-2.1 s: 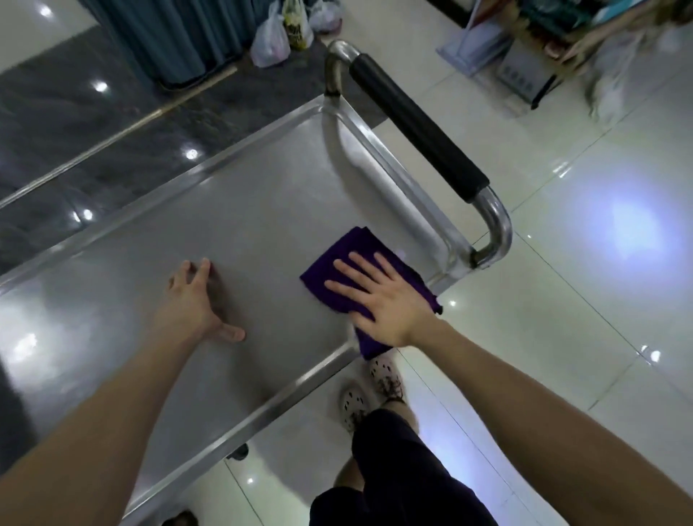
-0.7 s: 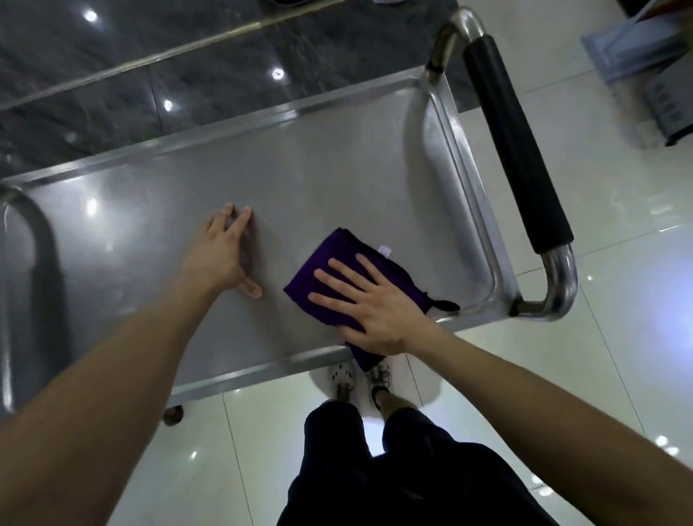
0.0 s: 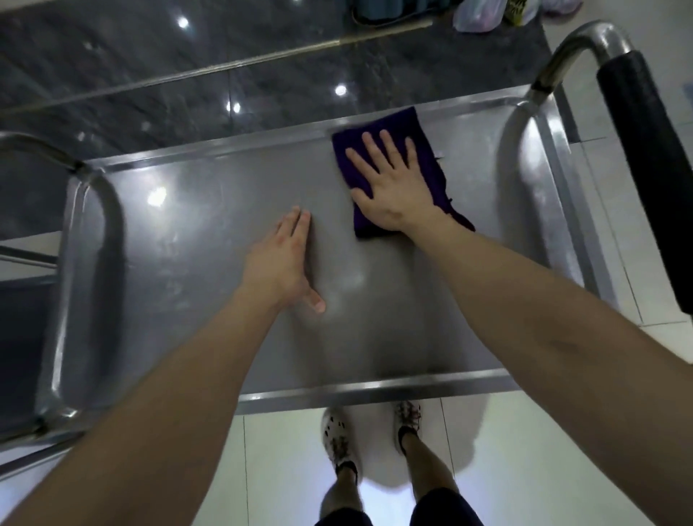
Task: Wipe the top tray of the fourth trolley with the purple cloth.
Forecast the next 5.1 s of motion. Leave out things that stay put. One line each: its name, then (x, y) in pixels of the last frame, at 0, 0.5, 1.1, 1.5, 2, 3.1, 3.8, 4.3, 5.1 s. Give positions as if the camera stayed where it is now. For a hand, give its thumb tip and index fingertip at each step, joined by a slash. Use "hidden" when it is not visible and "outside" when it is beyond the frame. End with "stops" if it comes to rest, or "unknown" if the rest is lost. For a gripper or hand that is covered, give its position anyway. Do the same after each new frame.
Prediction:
purple cloth: (392, 171) (353, 263) (329, 156) (262, 277) (252, 311) (140, 253) (143, 218) (97, 303) outside
left hand: (331, 313)/(304, 205) (252, 322)/(224, 246) (183, 311)/(190, 228) (181, 306)/(188, 221) (137, 343)/(101, 287) (126, 355)/(81, 298) outside outside outside/(90, 514)
right hand: (352, 188)/(353, 148) (317, 286)/(319, 237) (288, 159)/(309, 128) (232, 309)/(224, 270) (227, 348)/(214, 306) (120, 290)/(107, 260) (113, 240)/(114, 208) (63, 340)/(56, 311) outside/(82, 514)

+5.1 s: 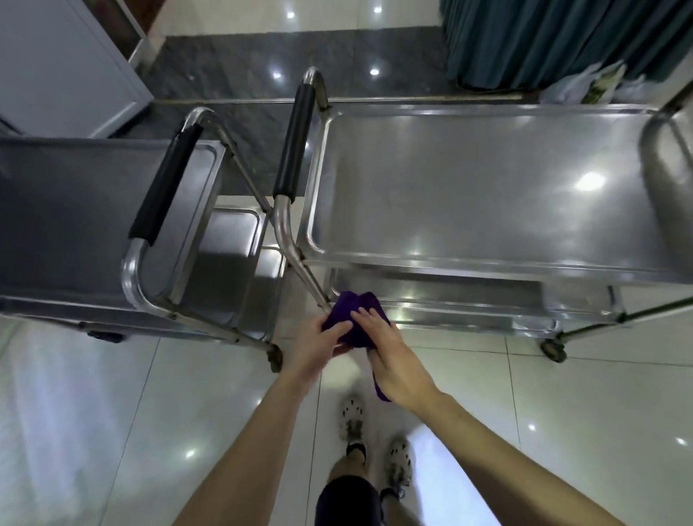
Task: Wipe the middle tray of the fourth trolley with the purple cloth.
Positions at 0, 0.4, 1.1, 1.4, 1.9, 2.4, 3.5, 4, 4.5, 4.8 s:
purple cloth: (355, 323) (332, 356) (372, 364) (409, 362) (460, 359) (464, 350) (380, 299) (374, 296) (371, 291) (379, 288)
left hand: (350, 322)/(355, 318) (310, 368)/(325, 359) (362, 347)/(357, 321) (388, 326)/(392, 323) (439, 334)/(438, 316) (459, 317)/(453, 298) (352, 309)/(360, 304) (344, 287)/(358, 288) (355, 281)/(356, 270) (334, 274)/(323, 269)
right hand: (368, 348)/(355, 312) (353, 366)/(371, 315) (364, 341)/(392, 337) (414, 361)/(414, 329) (455, 328)/(448, 316) (450, 338)/(454, 320) (391, 328)/(396, 316) (382, 281)/(371, 256) (384, 283)/(388, 264) (355, 296)/(361, 273)

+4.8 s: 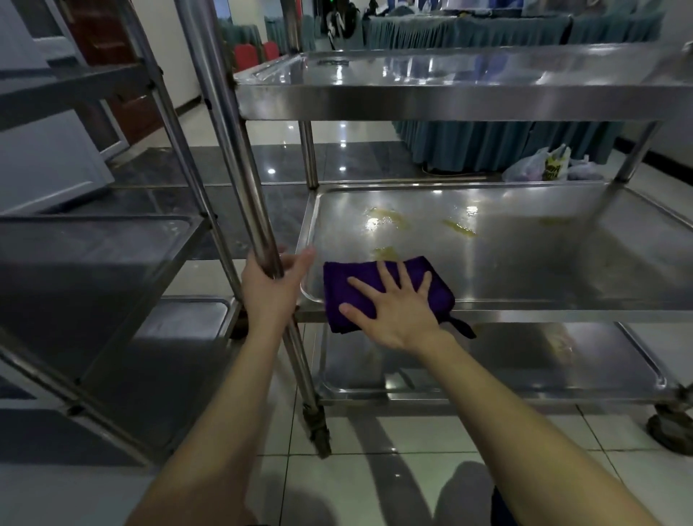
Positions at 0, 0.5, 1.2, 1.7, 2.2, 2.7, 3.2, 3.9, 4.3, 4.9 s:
purple cloth: (384, 293) (382, 328) (357, 314) (332, 257) (430, 301) (379, 267) (463, 282) (331, 293) (470, 296) (482, 291)
left hand: (304, 246)/(284, 253) (268, 287)/(271, 316) (268, 288)/(273, 317) (265, 286)/(262, 321) (263, 284)/(267, 311) (259, 284)/(258, 313) (257, 280)/(259, 308) (255, 280)/(261, 309) (250, 273)/(254, 304) (426, 280)/(406, 270)
right hand: (344, 304)/(351, 275) (331, 336)/(346, 298) (313, 326)/(326, 292) (288, 261)/(307, 243) (388, 308)/(400, 279) (336, 274)/(353, 251) (417, 284)/(432, 263) (286, 306)/(303, 274) (429, 299)/(439, 270) (442, 301)/(447, 269)

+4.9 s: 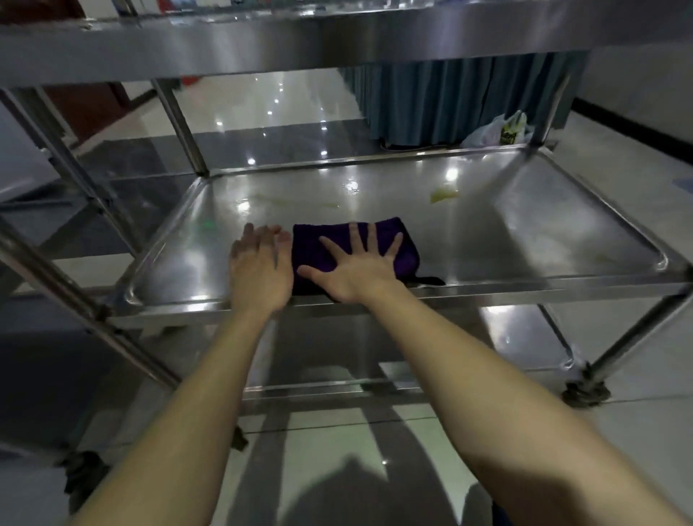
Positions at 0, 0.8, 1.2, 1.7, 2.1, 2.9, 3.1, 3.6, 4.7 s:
purple cloth: (353, 256) (389, 236) (472, 239) (518, 232) (477, 219) (488, 235) (481, 238) (526, 251) (488, 236)
left hand: (281, 247)/(276, 240) (296, 257)/(278, 238) (303, 254)/(282, 242) (403, 241)/(383, 231) (409, 247)/(394, 248) (405, 247)/(395, 245) (401, 244)/(395, 243) (406, 250)/(398, 249) (404, 237)/(392, 243)
right hand: (301, 268)/(325, 236) (325, 251)/(339, 218) (432, 232)/(430, 220) (474, 235)/(475, 210) (430, 223)/(438, 200) (441, 245)/(446, 218) (441, 250)/(443, 222) (472, 263)/(471, 236) (451, 254)/(444, 227)

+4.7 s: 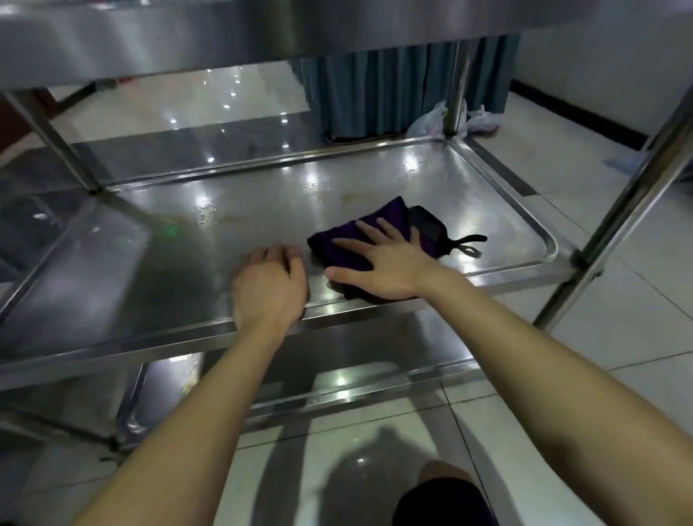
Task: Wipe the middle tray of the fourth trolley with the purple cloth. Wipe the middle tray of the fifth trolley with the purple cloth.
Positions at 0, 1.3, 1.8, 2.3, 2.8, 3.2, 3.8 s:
purple cloth: (376, 243) (237, 265) (215, 328) (220, 362) hidden hidden outside
left hand: (287, 251)/(282, 257) (142, 283)/(147, 285) (158, 299)/(168, 315) (222, 299)/(194, 315) unknown
right hand: (331, 268)/(337, 235) (183, 277)/(232, 237) (196, 357)/(217, 301) (185, 423)/(276, 323) unknown

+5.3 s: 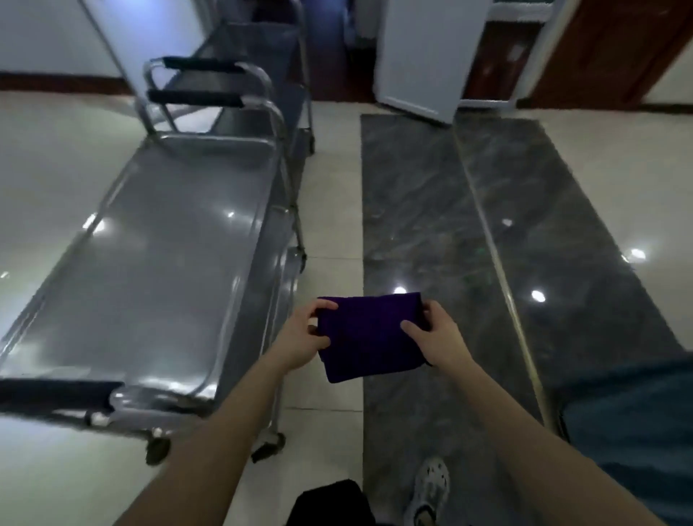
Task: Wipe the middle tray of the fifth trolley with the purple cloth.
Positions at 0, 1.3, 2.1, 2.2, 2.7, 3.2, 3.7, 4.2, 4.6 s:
purple cloth: (371, 335) (298, 344) (248, 377) (247, 377) (195, 388) (214, 409) (240, 309) (190, 412) (211, 320)
left hand: (325, 346)/(337, 312) (292, 360)/(266, 350) (250, 405)/(252, 412) (248, 420)/(249, 440) (219, 429)/(241, 432) (222, 428)/(242, 433) (231, 425)/(241, 435) stops
right hand: (403, 318)/(413, 306) (295, 341)/(280, 339) (242, 378)/(221, 372) (246, 389)/(221, 381) (194, 416)/(165, 402) (221, 435)/(188, 429) (235, 324)/(217, 308) (195, 435)/(166, 429) (208, 332)/(190, 321)

